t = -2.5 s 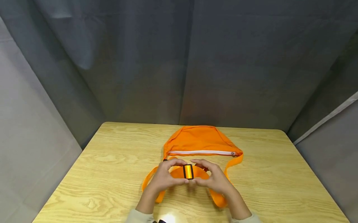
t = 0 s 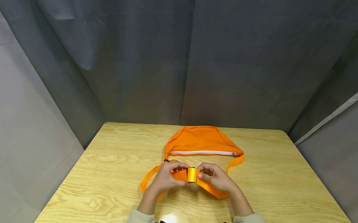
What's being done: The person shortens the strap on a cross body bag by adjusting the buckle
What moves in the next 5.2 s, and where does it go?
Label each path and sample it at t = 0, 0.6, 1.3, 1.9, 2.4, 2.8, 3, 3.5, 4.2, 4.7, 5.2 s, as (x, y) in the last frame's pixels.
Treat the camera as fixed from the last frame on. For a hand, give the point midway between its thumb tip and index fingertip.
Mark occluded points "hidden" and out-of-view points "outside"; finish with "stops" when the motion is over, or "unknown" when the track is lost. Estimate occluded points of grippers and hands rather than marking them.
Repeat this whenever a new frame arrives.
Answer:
left hand: (194, 174) (194, 173) (195, 173) (194, 171) (192, 171) (188, 172) (186, 173) (177, 172) (192, 168) (185, 167) (192, 167)

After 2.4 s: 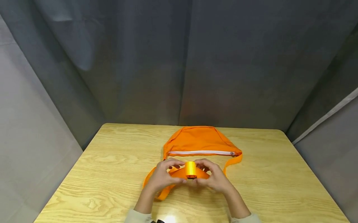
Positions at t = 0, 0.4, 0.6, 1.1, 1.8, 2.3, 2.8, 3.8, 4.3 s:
left hand: (190, 170) (187, 172) (184, 173) (176, 172) (190, 167) (184, 167) (191, 166) (185, 169) (189, 167)

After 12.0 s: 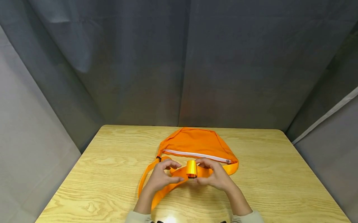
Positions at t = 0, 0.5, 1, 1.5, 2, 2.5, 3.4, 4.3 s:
left hand: (187, 171) (185, 176) (180, 175) (174, 175) (189, 173) (176, 169) (191, 169) (178, 167)
right hand: (199, 171) (199, 170) (200, 169) (203, 168) (202, 168) (205, 166) (202, 167) (205, 166)

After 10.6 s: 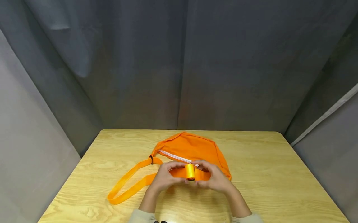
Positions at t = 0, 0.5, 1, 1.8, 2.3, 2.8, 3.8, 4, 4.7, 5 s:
left hand: (192, 171) (192, 172) (181, 170) (178, 173) (171, 174) (181, 173) (181, 174) (187, 173) (183, 172) (190, 171)

